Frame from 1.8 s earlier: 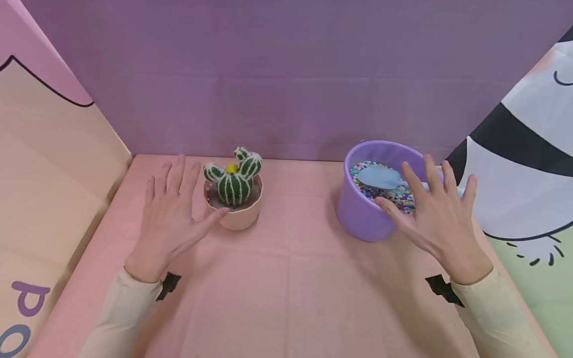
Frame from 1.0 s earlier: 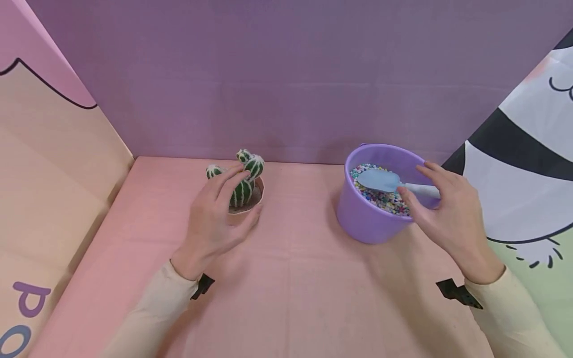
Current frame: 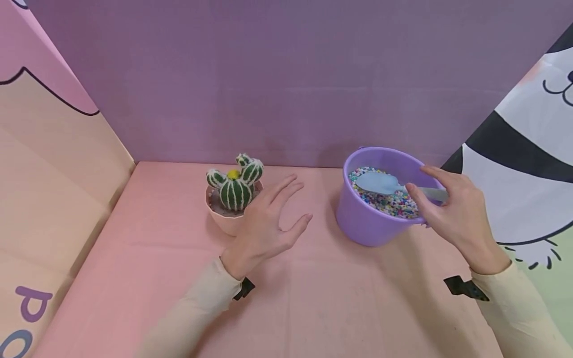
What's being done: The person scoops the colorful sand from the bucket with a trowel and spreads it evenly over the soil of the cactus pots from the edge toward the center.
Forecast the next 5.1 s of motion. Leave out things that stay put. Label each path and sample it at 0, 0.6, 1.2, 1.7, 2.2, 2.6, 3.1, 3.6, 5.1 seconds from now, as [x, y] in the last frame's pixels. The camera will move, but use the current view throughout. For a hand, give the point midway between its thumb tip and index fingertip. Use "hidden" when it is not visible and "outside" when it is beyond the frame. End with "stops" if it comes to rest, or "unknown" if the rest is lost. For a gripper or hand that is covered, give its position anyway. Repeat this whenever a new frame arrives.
light blue trowel: [390, 185] [390, 185] [390, 185] [389, 185] [389, 185] [395, 187] [423, 194] [405, 198] [398, 185]
left hand: [317, 199] [331, 198] [346, 198] [359, 194] [371, 187] [369, 189] stops
right hand: [420, 179] [419, 183] [419, 186] [415, 190] [412, 190] [420, 189] [449, 194] [429, 198] [426, 191]

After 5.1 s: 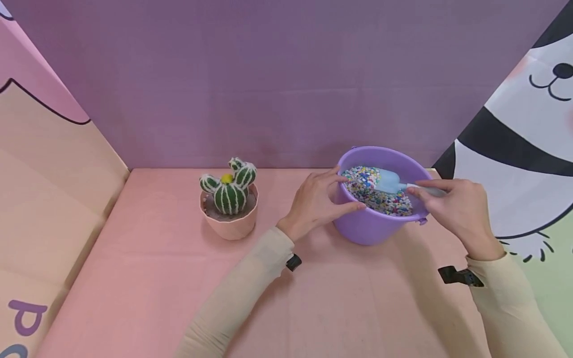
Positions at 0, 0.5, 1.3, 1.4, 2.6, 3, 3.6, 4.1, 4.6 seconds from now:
light blue trowel: [391, 183] [395, 179] [396, 181] [395, 181] [381, 183] [372, 184] [364, 187] [358, 188] [354, 188]
left hand: [364, 193] [364, 192] [363, 190] [361, 190] [337, 186] [331, 189] [320, 190] [313, 193] [307, 196]
right hand: [419, 188] [425, 186] [426, 187] [425, 188] [408, 189] [399, 190] [392, 192] [386, 193] [381, 193]

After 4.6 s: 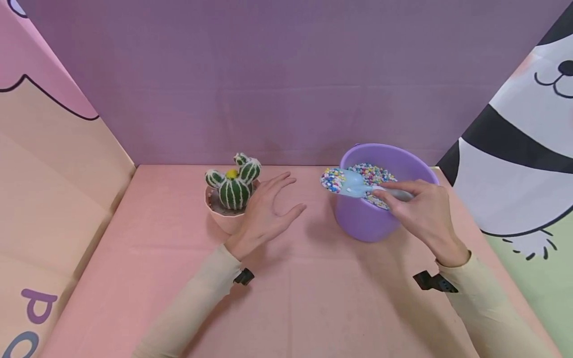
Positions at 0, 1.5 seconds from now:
light blue trowel: [356, 185] [325, 185]
left hand: [310, 192] [260, 196]
right hand: [384, 190] [354, 187]

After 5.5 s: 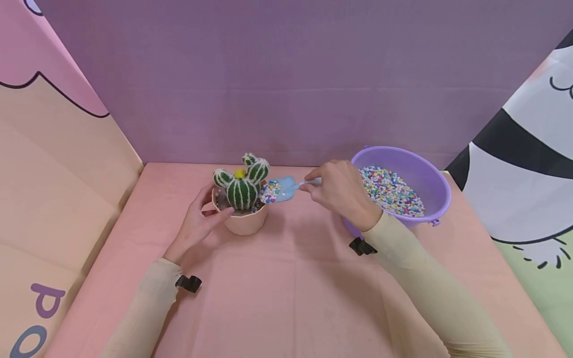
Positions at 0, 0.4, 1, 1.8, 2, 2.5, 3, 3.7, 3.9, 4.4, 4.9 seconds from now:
light blue trowel: [288, 188] [287, 189] [288, 186] [285, 187] [286, 187] [287, 189] [289, 188] [297, 179] [299, 179] [312, 176] [321, 176]
left hand: [238, 193] [238, 194] [238, 194] [238, 194] [239, 196] [244, 195] [249, 197] [250, 198] [248, 197] [235, 188] [236, 182]
right hand: [313, 185] [312, 185] [312, 182] [310, 183] [311, 184] [313, 184] [315, 185] [324, 179] [327, 179] [340, 178] [349, 178]

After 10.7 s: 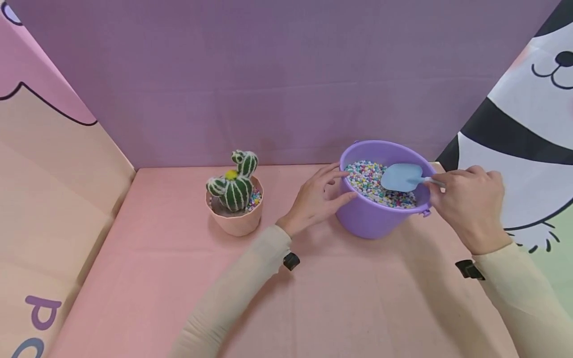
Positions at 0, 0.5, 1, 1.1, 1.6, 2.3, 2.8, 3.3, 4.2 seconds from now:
light blue trowel: [413, 178] [397, 179] [385, 182] [384, 184] [385, 183] [397, 175] stops
right hand: [435, 179] [418, 181] [408, 184] [408, 186] [411, 184] [427, 182] stops

